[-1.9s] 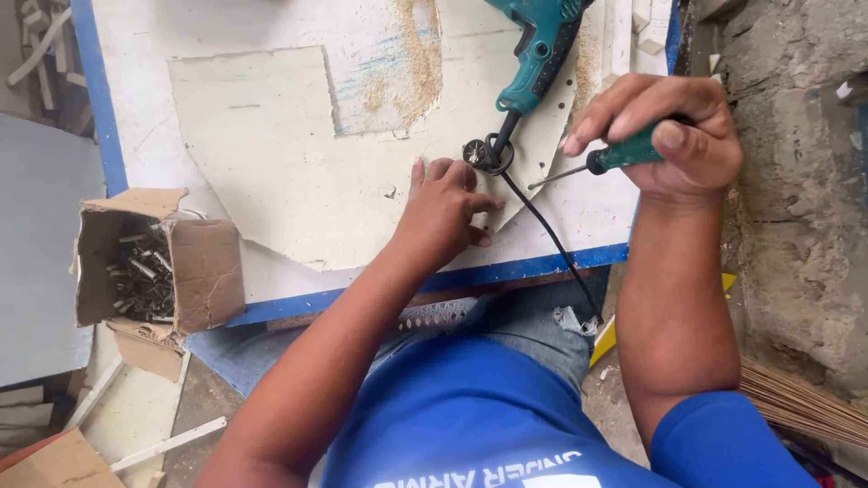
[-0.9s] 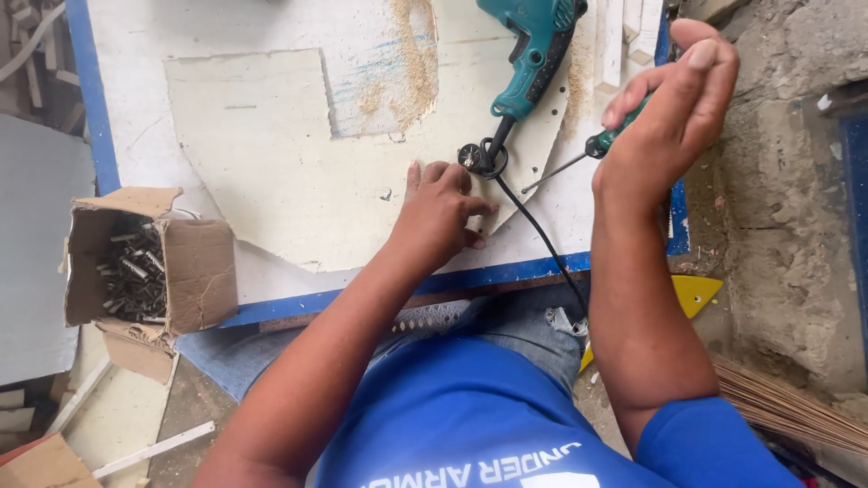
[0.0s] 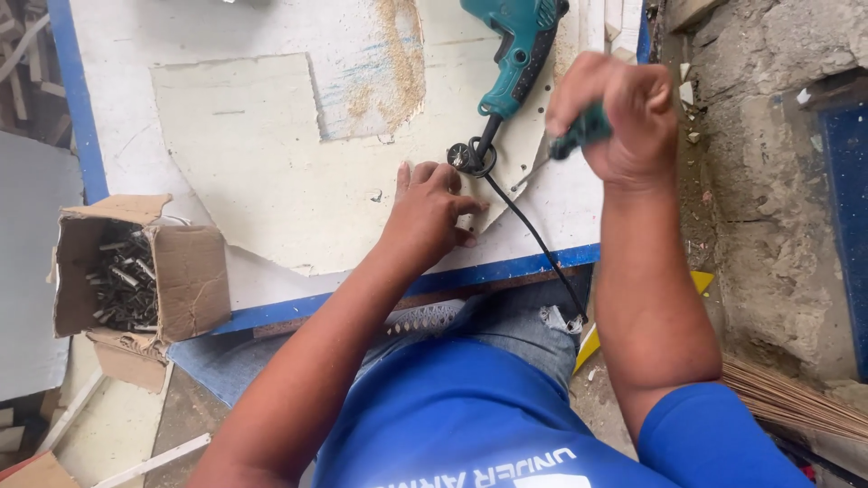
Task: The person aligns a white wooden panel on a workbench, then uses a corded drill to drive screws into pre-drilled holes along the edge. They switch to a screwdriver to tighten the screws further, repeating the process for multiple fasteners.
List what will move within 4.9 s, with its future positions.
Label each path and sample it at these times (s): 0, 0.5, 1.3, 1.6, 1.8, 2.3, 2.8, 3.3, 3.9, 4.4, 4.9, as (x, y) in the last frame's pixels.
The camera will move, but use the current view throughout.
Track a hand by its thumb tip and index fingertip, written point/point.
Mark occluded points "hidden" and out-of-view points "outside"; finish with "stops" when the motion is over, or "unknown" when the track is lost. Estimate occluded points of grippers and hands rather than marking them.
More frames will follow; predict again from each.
green and black screwdriver: (574, 137) (569, 133) (561, 156) (571, 127) (557, 132) (582, 115) (556, 137) (563, 149) (564, 153) (553, 146) (572, 130)
right hand: (621, 103)/(589, 111) (629, 41)/(576, 62) (588, 151)/(561, 166) (619, 27)/(588, 55) (602, 59)/(556, 103) (664, 20)/(608, 29) (594, 72)/(553, 53) (565, 144)/(518, 140) (566, 140)/(529, 133) (556, 136)/(554, 155) (623, 66)/(583, 101)

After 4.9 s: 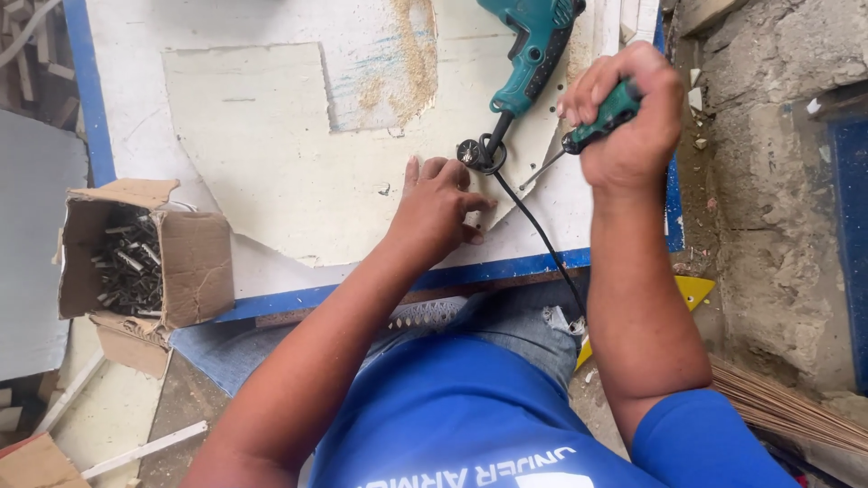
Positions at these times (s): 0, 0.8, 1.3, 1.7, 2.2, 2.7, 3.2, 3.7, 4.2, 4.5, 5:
green and black screwdriver: (590, 130) (581, 152) (581, 153) (581, 133) (587, 134) (570, 131) (574, 148) (590, 138) (577, 137) (570, 133) (587, 153)
right hand: (646, 67)/(602, 101) (578, 130)/(534, 129) (583, 154)/(530, 118) (615, 46)/(601, 46) (619, 41)/(605, 36) (570, 102)/(520, 76) (579, 135)/(535, 141) (642, 77)/(577, 108) (611, 59)/(585, 84) (541, 133)/(504, 111) (569, 178)/(552, 191)

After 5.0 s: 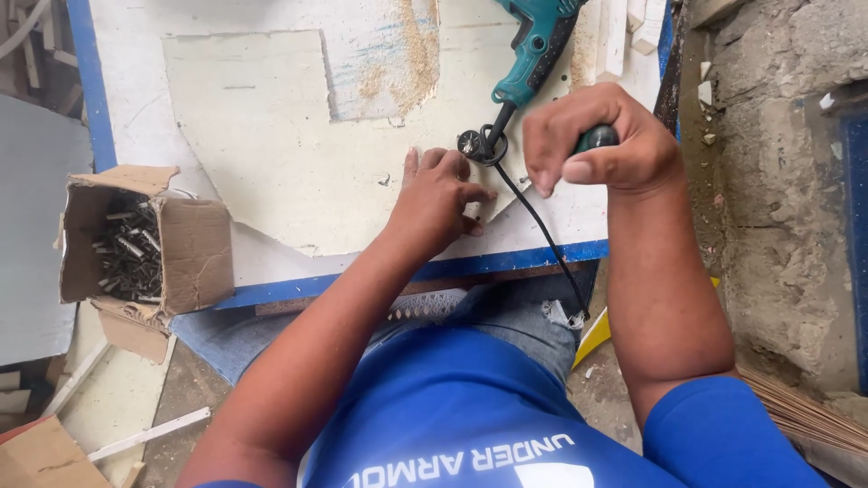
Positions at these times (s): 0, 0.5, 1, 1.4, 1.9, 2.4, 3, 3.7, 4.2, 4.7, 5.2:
green and black screwdriver: (583, 144) (575, 140) (601, 123) (585, 131) (577, 127) (574, 122) (584, 128) (558, 184) (537, 184) (530, 175) (571, 173)
small dark screw: (521, 180) (516, 183) (519, 181) (514, 181) (512, 181) (514, 181) (515, 180) (512, 198) hidden hidden hidden
left hand: (480, 238)/(493, 198) (480, 238)/(494, 199) (480, 239)/(493, 203) (480, 238)/(493, 199) (481, 238)/(493, 200) (480, 240)/(492, 201) (480, 240)/(493, 202) (452, 258)/(459, 223) (68, 229)/(39, 220) (143, 229)/(146, 226) (307, 221)/(308, 218)
right hand: (564, 169)/(548, 181) (584, 125)/(558, 134) (628, 49)/(624, 21) (576, 105)/(537, 72) (583, 112)/(541, 95) (573, 46)/(566, 39) (591, 48)/(589, 35) (570, 133)/(552, 130) (522, 146)/(515, 135) (497, 156)/(496, 131) (584, 134)/(577, 126)

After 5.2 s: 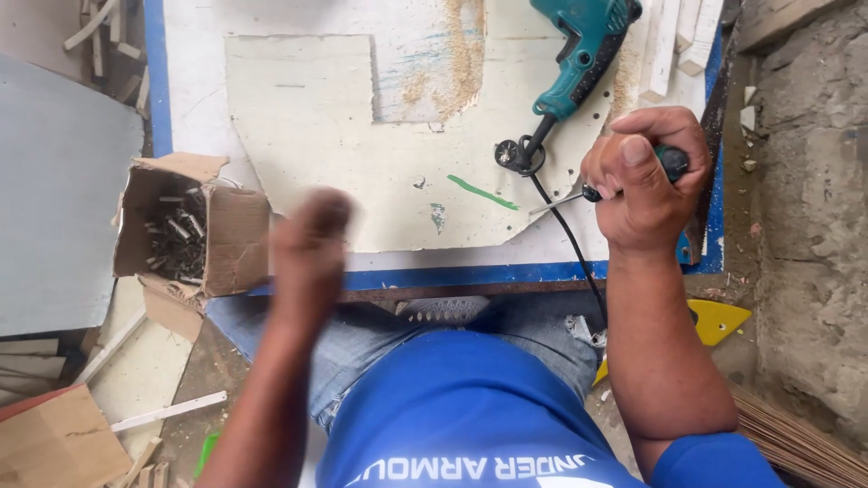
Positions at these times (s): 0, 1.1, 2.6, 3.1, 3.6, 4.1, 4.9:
green and black screwdriver: (613, 183) (615, 205) (616, 198) (600, 202) (582, 188) (568, 191) (552, 210)
left hand: (344, 214)/(346, 211) (456, 214)/(463, 211) (510, 222)/(511, 221) (506, 226)/(522, 193) (517, 231)/(519, 218) (521, 225)/(518, 220) (516, 225)/(509, 230)
right hand: (631, 144)/(622, 137) (574, 181)/(577, 166) (629, 153)/(614, 146) (608, 160)/(590, 155) (642, 177)/(554, 120) (562, 219)/(560, 151) (547, 235)/(533, 171)

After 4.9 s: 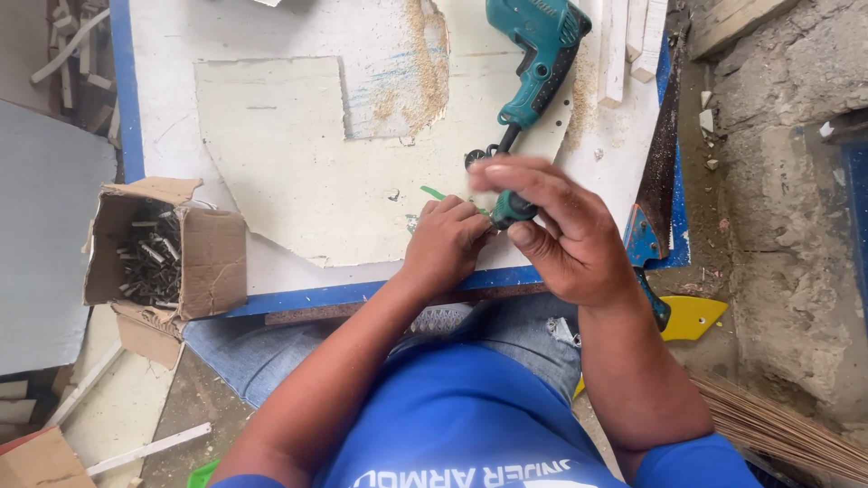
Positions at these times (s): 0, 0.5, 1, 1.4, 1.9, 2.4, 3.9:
green and black screwdriver: (511, 209) (501, 213) (501, 229) (522, 202) (540, 207) (493, 219) (520, 201)
right hand: (508, 232)/(492, 174) (494, 235)/(487, 191) (518, 239)/(485, 198) (514, 228)/(519, 172) (540, 225)/(519, 166) (501, 228)/(469, 181) (540, 214)/(507, 160)

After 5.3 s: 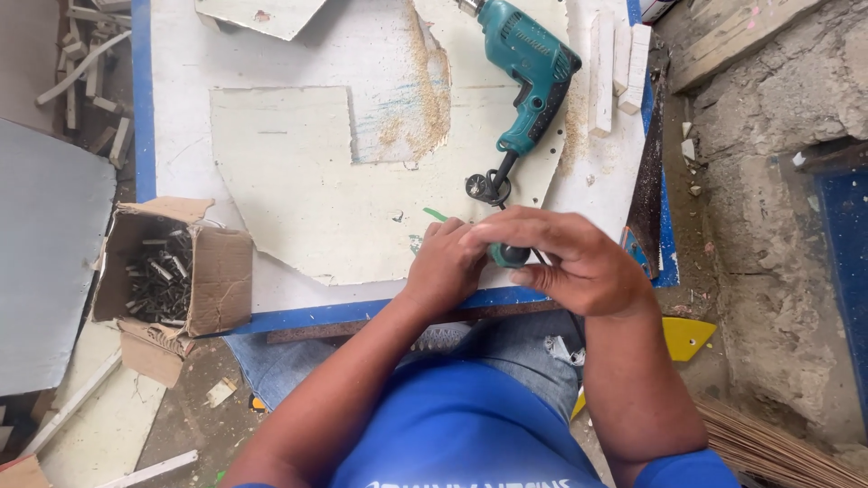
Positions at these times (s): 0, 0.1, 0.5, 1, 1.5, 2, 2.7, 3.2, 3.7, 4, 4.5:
green and black screwdriver: (507, 252) (513, 237) (508, 241) (514, 257) (516, 242) (491, 244) (512, 233) (503, 249) (516, 218) (516, 226) (511, 236)
right hand: (508, 270)/(480, 231) (501, 261)/(497, 219) (506, 262)/(492, 203) (494, 284)/(476, 233) (498, 251)/(487, 223) (491, 260)/(488, 216) (500, 243)/(502, 203) (511, 254)/(489, 223) (510, 240)/(503, 179) (501, 246)/(510, 205) (509, 252)/(505, 211)

